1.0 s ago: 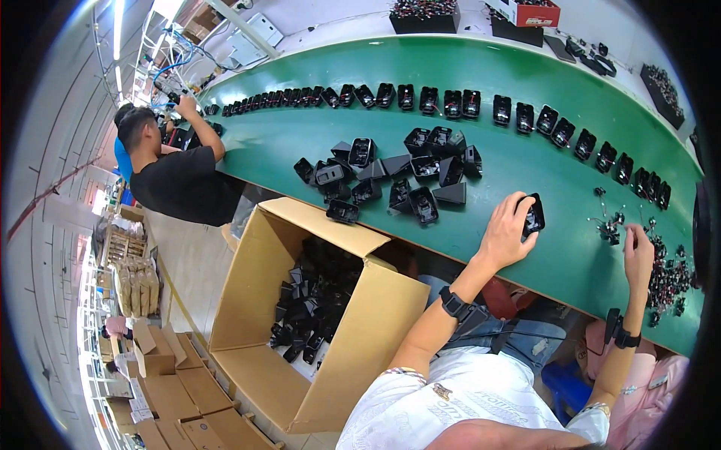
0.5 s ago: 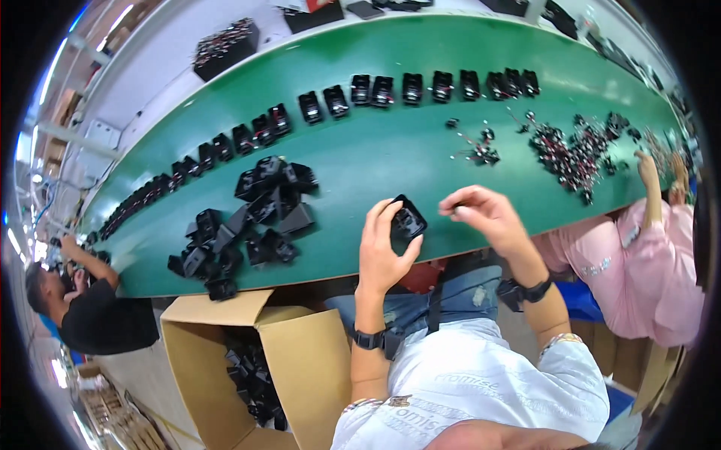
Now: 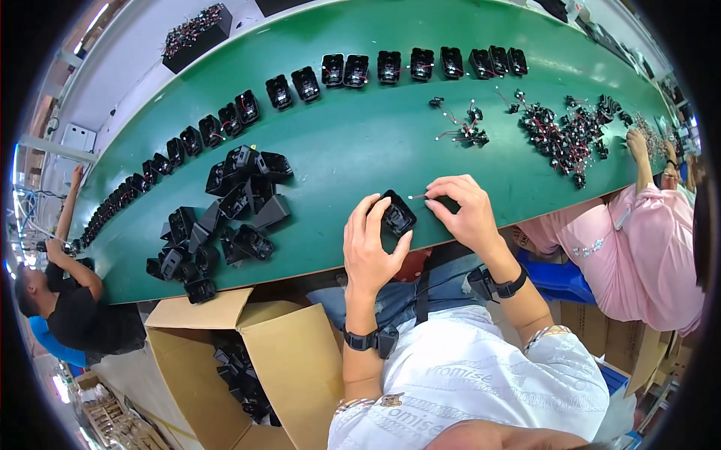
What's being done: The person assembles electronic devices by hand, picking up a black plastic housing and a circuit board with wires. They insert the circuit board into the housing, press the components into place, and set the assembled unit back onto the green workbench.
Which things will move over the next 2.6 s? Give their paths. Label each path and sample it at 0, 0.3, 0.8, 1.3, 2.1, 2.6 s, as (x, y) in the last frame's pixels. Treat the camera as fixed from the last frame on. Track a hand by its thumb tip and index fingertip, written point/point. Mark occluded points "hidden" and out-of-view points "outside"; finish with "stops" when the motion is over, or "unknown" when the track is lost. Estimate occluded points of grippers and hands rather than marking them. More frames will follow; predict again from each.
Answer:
black plastic housing: (397, 214) (401, 215) (408, 223) (409, 228) (496, 94) (517, 61)
small circuit board with wires: (428, 197) (438, 193) (419, 232) (410, 235) hidden hidden
left hand: (404, 233)/(385, 199) (408, 235)/(385, 192) (413, 247)/(395, 200) (419, 245)/(403, 197) (413, 204)/(398, 172) (281, 192)/(264, 177)
right hand: (436, 198)/(435, 193) (444, 196)/(444, 189) (423, 236)/(422, 230) (422, 235)/(419, 231) (488, 117)/(501, 97) (515, 76)/(522, 62)

